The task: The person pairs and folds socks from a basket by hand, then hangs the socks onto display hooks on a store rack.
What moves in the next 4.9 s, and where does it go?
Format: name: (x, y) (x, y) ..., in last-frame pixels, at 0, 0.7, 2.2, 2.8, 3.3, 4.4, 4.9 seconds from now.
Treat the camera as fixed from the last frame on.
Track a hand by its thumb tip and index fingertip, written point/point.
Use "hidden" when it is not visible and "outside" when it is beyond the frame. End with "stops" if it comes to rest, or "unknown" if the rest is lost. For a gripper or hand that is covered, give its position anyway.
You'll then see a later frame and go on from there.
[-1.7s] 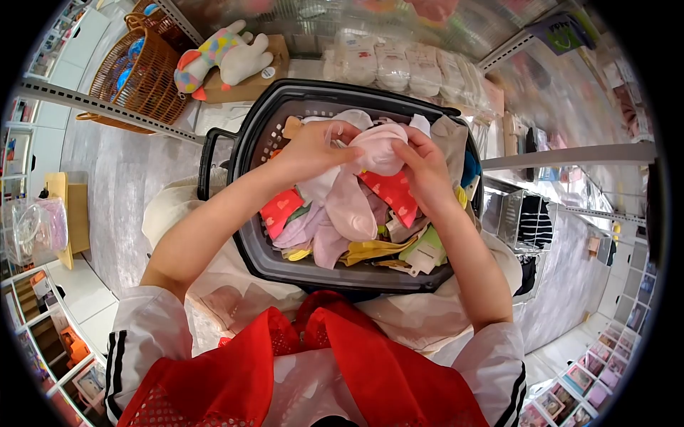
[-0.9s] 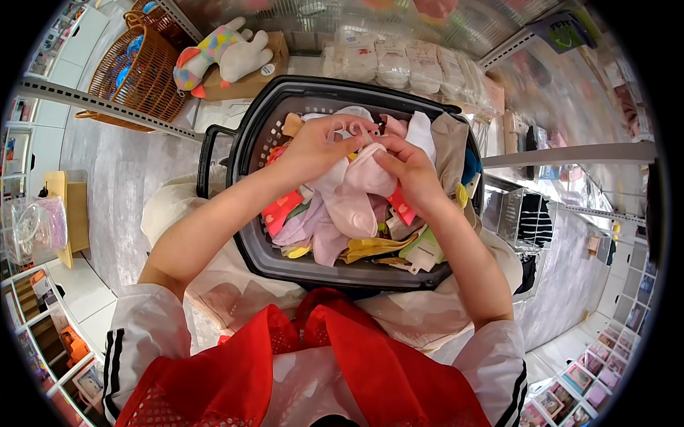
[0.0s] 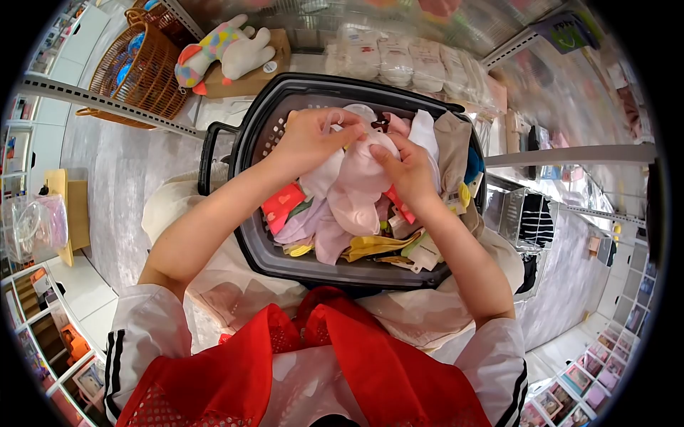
pale pink ankle socks: (366, 169) (364, 175) (369, 189) (373, 192) (367, 188) (388, 106) (473, 136)
left hand: (360, 134)/(359, 126) (362, 151)/(359, 140) (361, 133)/(367, 115) (360, 133)/(364, 124) (364, 132)/(367, 116) (362, 118)/(370, 79) (369, 160)/(384, 118)
right hand: (371, 149)/(368, 145) (372, 151)/(367, 145) (365, 155)/(358, 162) (367, 151)/(367, 167) (367, 148)/(367, 155) (411, 119)/(415, 111) (527, 90)/(517, 88)

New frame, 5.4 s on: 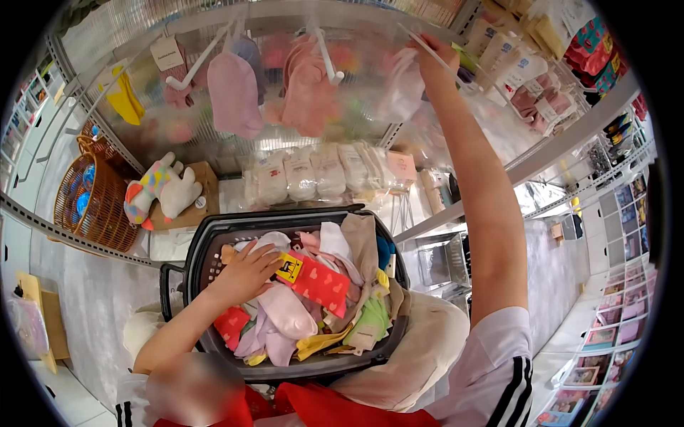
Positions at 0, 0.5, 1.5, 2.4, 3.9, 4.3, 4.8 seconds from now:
pale pink ankle socks: (403, 85) (385, 73) (372, 80) stops
white ankle socks: hidden hidden hidden hidden (417, 165) (421, 182) (427, 187)
left hand: (269, 287)/(280, 263) (262, 283)/(273, 260) (260, 283)/(270, 262) (260, 287)/(270, 267) (401, 215)/(397, 185) (394, 228)/(394, 219) (338, 235)/(339, 232)
right hand: (416, 39)/(413, 38) (408, 24)/(401, 21) (396, 44)/(398, 47) (384, 61)/(395, 56) (440, 134)/(422, 137) (451, 155)/(429, 157) (452, 164)/(436, 157)

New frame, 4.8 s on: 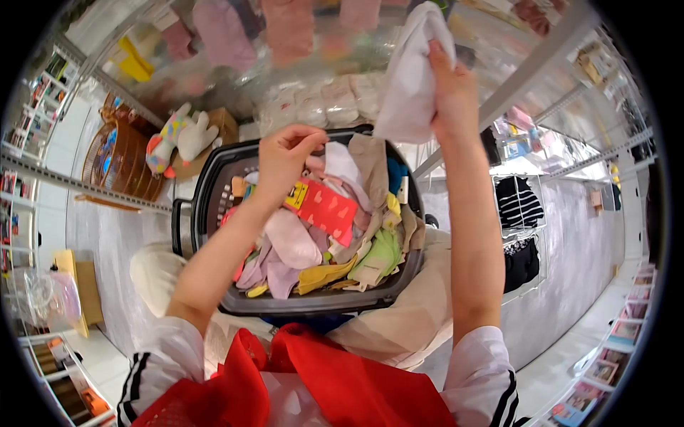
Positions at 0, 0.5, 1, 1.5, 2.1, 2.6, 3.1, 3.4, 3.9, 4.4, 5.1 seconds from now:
white ankle socks: (411, 77) (379, 18) (365, 4) stops
red heart socks with yellow tag: (324, 209) (324, 209) (322, 209) (326, 227) (330, 190) (292, 211) (297, 223) (291, 220) (305, 212) (323, 201) (307, 236)
red heart socks with yellow tag: (229, 220) (229, 220) (229, 220) (223, 262) (211, 164) (230, 169) (244, 211) (240, 210) (243, 214) (234, 216) (251, 228)
left hand: (320, 136)/(321, 134) (169, 152)/(168, 152) (202, 161)/(202, 151) (228, 250)/(226, 235) (206, 171)/(217, 155) (225, 172)/(236, 160) (251, 220)/(262, 193) (254, 200)/(254, 184) (243, 178)/(250, 175) (228, 171)/(244, 179) (263, 198)/(274, 199)
right hand: (433, 46)/(419, 47) (388, 9)/(404, 13) (298, 214)/(308, 196) (305, 226)/(309, 209) (326, 165)/(311, 159) (279, 201)/(272, 198) (284, 201)/(277, 201) (288, 196)/(273, 196) (296, 179)/(286, 180) (315, 169)/(320, 166) (298, 195)/(296, 172)

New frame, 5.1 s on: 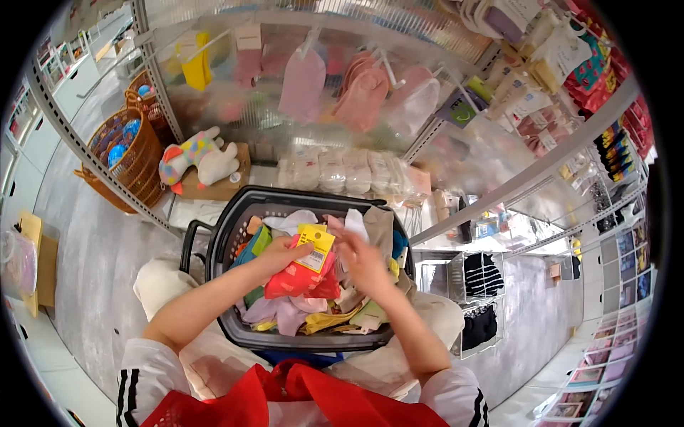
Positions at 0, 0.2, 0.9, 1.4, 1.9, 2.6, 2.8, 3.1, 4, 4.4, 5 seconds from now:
white ankle socks: (415, 107) (415, 107) (411, 104) (430, 107) (425, 104) (415, 113) stops
red heart socks with yellow tag: (324, 283) (316, 274) (314, 288) (314, 291) (321, 299) (322, 297) (319, 293) (314, 285) stops
red heart socks with yellow tag: (299, 269) (290, 260) (288, 269) (289, 271) (298, 279) (294, 279) (291, 275) (283, 268) stops
hook of salmon pink socks: (361, 93) (361, 93) (361, 93) (361, 93) (361, 93) (361, 93) (362, 93) (373, 88) (379, 91) (393, 97) (399, 98)
left hand: (309, 245)/(314, 247) (302, 235)/(308, 241) (300, 242)/(307, 245) (301, 245)/(309, 249) (311, 256)/(316, 259) (306, 251)/(314, 254) (302, 248)/(311, 253) (289, 237)/(302, 241) stops
right hand: (347, 249)/(346, 231) (469, 138)/(478, 117) (470, 93)/(470, 92) (490, 103)/(492, 102) (487, 107)/(490, 109) (422, 70)/(429, 72) (374, 75)/(387, 82) (412, 61)/(419, 66) (430, 70)/(436, 76) (427, 75)/(431, 86) (425, 79)/(426, 85)

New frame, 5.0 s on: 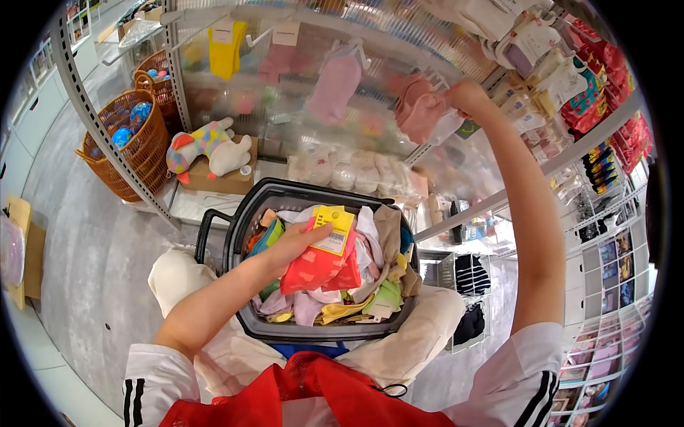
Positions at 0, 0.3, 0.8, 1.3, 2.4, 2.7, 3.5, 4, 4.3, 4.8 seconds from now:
red heart socks with yellow tag: (347, 272) (347, 271) (346, 268) (348, 272) (348, 289) (347, 284) (343, 275) (345, 274) (350, 277) (302, 184)
red heart socks with yellow tag: (317, 256) (317, 255) (317, 253) (318, 255) (325, 271) (325, 266) (318, 257) (321, 257) (322, 259) (266, 186)
hook of salmon pink socks: (420, 109) (410, 105) (418, 106) (420, 92) (426, 113) (402, 104) stops
hook of lilac socks: (336, 85) (336, 85) (336, 85) (336, 85) (336, 85) (336, 85) (374, 78) (377, 91) (369, 89) (304, 77)
right hand: (448, 97)/(448, 101) (448, 98)/(449, 102) (450, 90)/(457, 92) (476, 84)/(486, 93) (455, 102)/(459, 110) (411, 52)/(411, 53) (415, 52)/(408, 53) (413, 70)/(404, 73) (411, 82)/(399, 82) (349, 96)/(339, 110)

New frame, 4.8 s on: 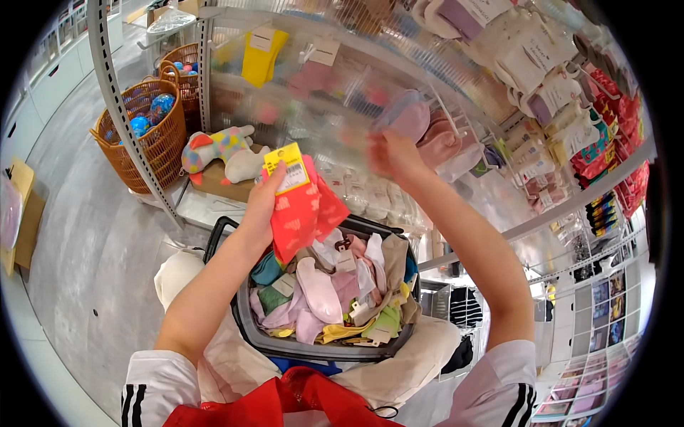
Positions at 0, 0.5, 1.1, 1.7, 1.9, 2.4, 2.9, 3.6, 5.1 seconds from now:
red heart socks with yellow tag: (329, 208) (311, 191) (316, 197) (317, 202) (318, 205) (245, 166) (238, 189) (234, 196) (298, 254)
red heart socks with yellow tag: (293, 205) (273, 192) (278, 196) (280, 201) (280, 203) (212, 177) (202, 192) (197, 197) (263, 239)
hook of dusty pink socks with white card: (315, 68) (308, 71) (346, 59) (357, 83) (360, 87) (378, 84) stops
hook of yellow socks: (262, 57) (262, 57) (262, 57) (262, 57) (262, 57) (257, 61) (261, 59) (287, 50) (327, 72)
left hand: (283, 165)/(298, 169) (255, 154)/(274, 157) (261, 156)/(279, 160) (267, 161)/(283, 163) (265, 162)/(282, 165) (188, 139)/(210, 132) (185, 151)/(209, 144) (175, 159)/(197, 154) (259, 192)/(277, 195)
right hand: (383, 128)/(371, 140) (311, 41)/(304, 41) (387, 36)/(389, 34) (396, 79)/(391, 81) (391, 77)/(387, 83) (245, 42)/(236, 50) (244, 42)/(246, 39) (292, 37)/(292, 36) (374, 302)/(359, 309)

